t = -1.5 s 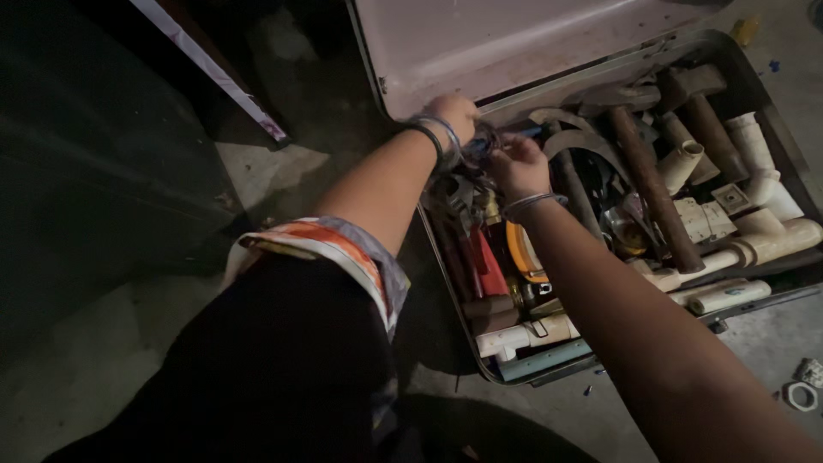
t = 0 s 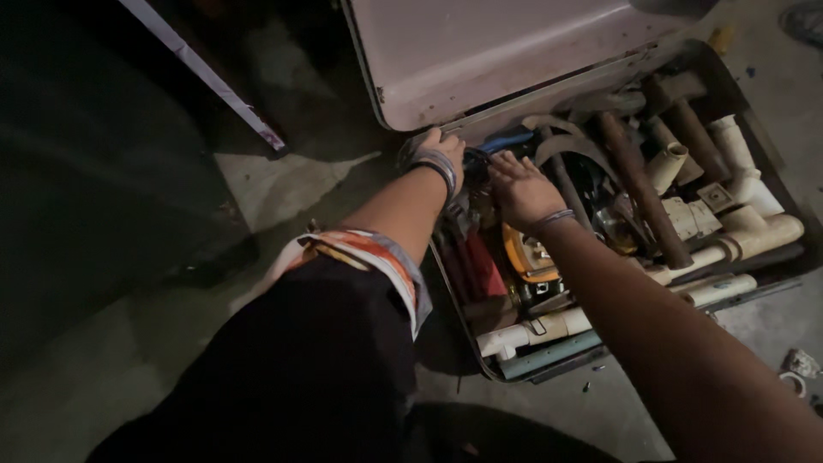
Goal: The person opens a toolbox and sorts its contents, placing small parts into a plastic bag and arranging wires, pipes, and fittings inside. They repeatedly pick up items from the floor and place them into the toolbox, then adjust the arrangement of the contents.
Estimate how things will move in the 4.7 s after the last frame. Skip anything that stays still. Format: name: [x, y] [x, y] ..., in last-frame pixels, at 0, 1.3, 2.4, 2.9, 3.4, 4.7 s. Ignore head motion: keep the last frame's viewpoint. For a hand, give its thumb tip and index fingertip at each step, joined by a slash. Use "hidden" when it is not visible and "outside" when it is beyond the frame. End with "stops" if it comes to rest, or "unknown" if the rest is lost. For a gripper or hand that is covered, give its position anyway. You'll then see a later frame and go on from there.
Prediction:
thin bent nail: hidden [768, 433] [768, 433] [768, 433] [768, 433] [738, 418]
left hand: [448, 182]/[453, 164] [748, 257]/[753, 196] [611, 381]/[608, 378] [614, 379]/[611, 378] [607, 387]/[610, 379] [604, 393]/[595, 380]
right hand: [502, 192]/[492, 167] [786, 242]/[787, 200] [695, 417]/[693, 397] [662, 413]/[656, 405] [652, 408]/[649, 399] [707, 407]/[700, 376]

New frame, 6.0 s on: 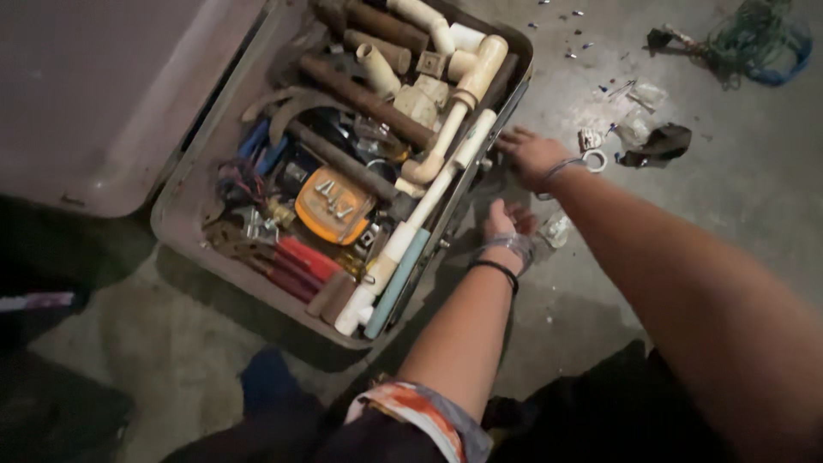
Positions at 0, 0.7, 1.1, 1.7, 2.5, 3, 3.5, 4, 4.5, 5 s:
left hand: [498, 200]/[518, 207] [511, 195]/[532, 200] [464, 122]/[485, 124] [335, 175]/[344, 168] [325, 171]/[322, 157] [339, 121]/[330, 106] [376, 4]/outside outside outside outside
right hand: [517, 171]/[498, 142] [527, 179]/[536, 174] [477, 145]/[481, 139] [355, 178]/[356, 171] [329, 184]/[324, 168] [407, 137]/[372, 98] outside outside outside outside

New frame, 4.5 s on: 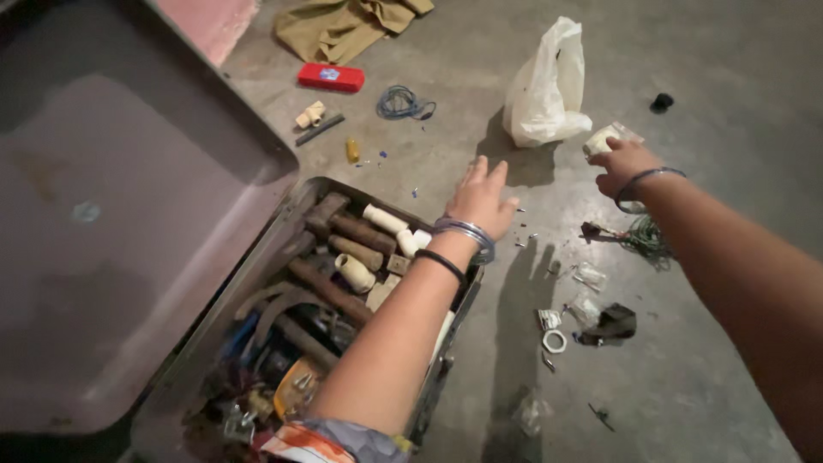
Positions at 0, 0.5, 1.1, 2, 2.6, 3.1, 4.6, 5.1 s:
bunch of small blue and silver pins: hidden hidden hidden [465, 222] [469, 225] hidden [481, 220] [493, 222]
left hand: [514, 202]/[502, 160] [512, 187]/[506, 157] [491, 226]/[488, 224] [456, 204]/[468, 214] [429, 205]/[463, 214] [412, 204]/[431, 205] [433, 211]/[480, 204] [447, 204]/[494, 208]
right hand: [604, 181]/[591, 162] [591, 159]/[583, 145] [528, 223]/[530, 218] [504, 199]/[504, 196] [484, 192]/[479, 188] [426, 196]/[420, 191] [502, 235]/[497, 227] [518, 204]/[516, 197]

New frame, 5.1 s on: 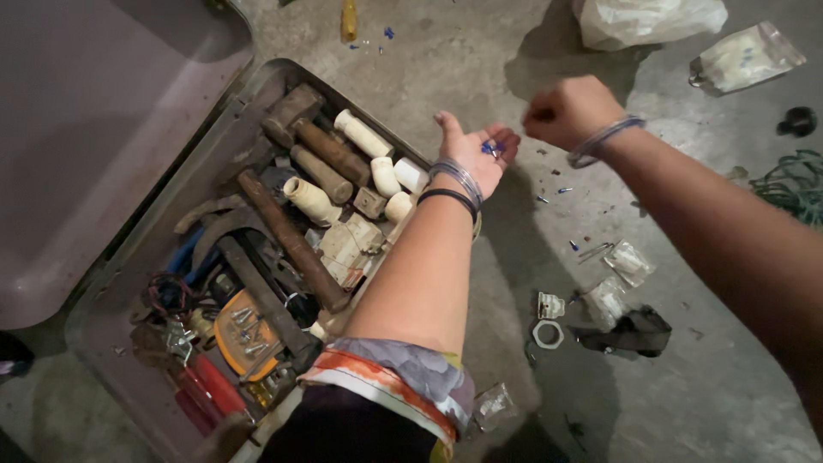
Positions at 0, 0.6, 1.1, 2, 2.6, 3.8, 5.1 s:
small white electrical fitting: [550, 305] [550, 305] [550, 305] [550, 305] [550, 305] [550, 305] [533, 271]
bunch of small blue and silver pins: [492, 148] [511, 170] [508, 172] [507, 172] [533, 208] [537, 263] [514, 264]
long straight nail: [594, 252] [594, 252] [594, 252] [594, 252] hidden [559, 260] hidden
left hand: [436, 115]/[499, 128] [487, 109]/[527, 156] [483, 112]/[524, 159] [480, 110]/[518, 156] [531, 146]/[553, 199] [506, 225]/[547, 241] [491, 233]/[522, 244]
right hand: [527, 133]/[527, 122] [561, 182]/[564, 173] [563, 184]/[566, 174] [537, 173]/[539, 160] [573, 250]/[567, 238] [578, 268]/[585, 254] [556, 305]/[553, 288]

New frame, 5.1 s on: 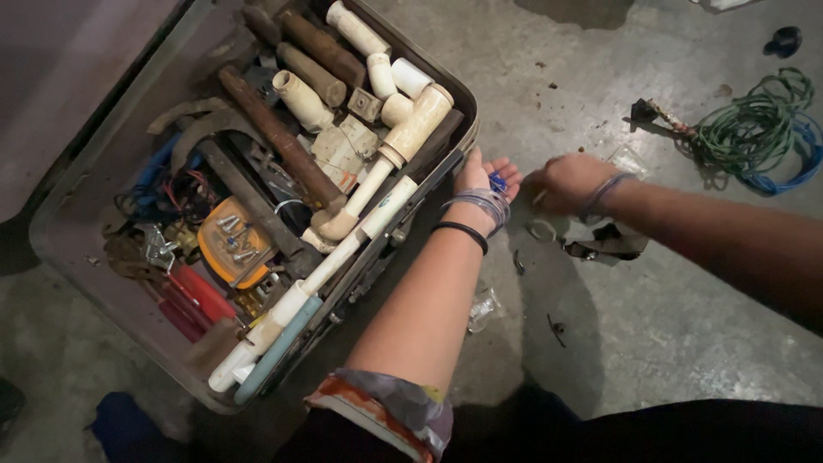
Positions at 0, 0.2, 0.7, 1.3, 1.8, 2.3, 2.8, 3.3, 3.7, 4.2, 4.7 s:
large hexagonal ring nut: [541, 230] [541, 230] [514, 206] [483, 178] [485, 179] [523, 166] [530, 169] [509, 159] [507, 166] [515, 185] [528, 201]
small white electrical fitting: [516, 178] [514, 172] [501, 179] hidden hidden [524, 169] [526, 173] [511, 171] [499, 169] hidden hidden
left hand: [474, 150]/[504, 162] [477, 147]/[512, 155] [485, 152]/[506, 163] [471, 157]/[481, 163] [473, 157]/[484, 163] [514, 145]/[528, 146] [510, 148]/[529, 153] [495, 146]/[511, 150] [487, 153]/[504, 154] [499, 173]/[510, 174] [504, 175]/[518, 177]
right hand: [538, 207]/[535, 193] [526, 178]/[533, 159] [551, 217]/[551, 203] [528, 248]/[498, 242] [544, 236]/[532, 227] [550, 170]/[555, 157] [569, 158]/[570, 148] [563, 203]/[545, 194] [565, 193]/[569, 180] [566, 251]/[559, 240] [555, 225]/[559, 208]

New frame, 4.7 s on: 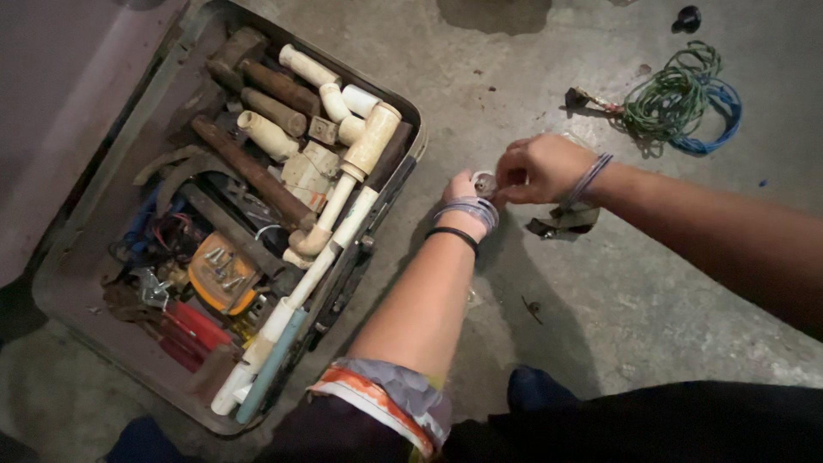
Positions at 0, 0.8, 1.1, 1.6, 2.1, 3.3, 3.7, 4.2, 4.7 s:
large hexagonal ring nut: [484, 184] [488, 185] [480, 191] [463, 187] [456, 181] [484, 156] [488, 121] [463, 41] [494, 7]
small white electrical fitting: hidden [488, 188] [480, 187] [468, 185] [456, 184] hidden hidden hidden hidden
bunch of small blue and silver pins: hidden hidden hidden hidden hidden hidden [486, 138] [455, 59] hidden
left hand: [466, 168]/[479, 168] [470, 173]/[480, 173] [469, 173]/[482, 179] [450, 169]/[468, 174] [441, 166]/[462, 169] [480, 134]/[485, 138] [482, 102]/[496, 105] [450, 20]/[470, 19] outside
right hand: [507, 200]/[509, 185] [535, 215]/[529, 208] [518, 238]/[509, 230] [493, 220]/[474, 190] [535, 138]/[501, 113] [492, 126]/[495, 114] [546, 6]/outside [526, 7]/outside [547, 3]/outside

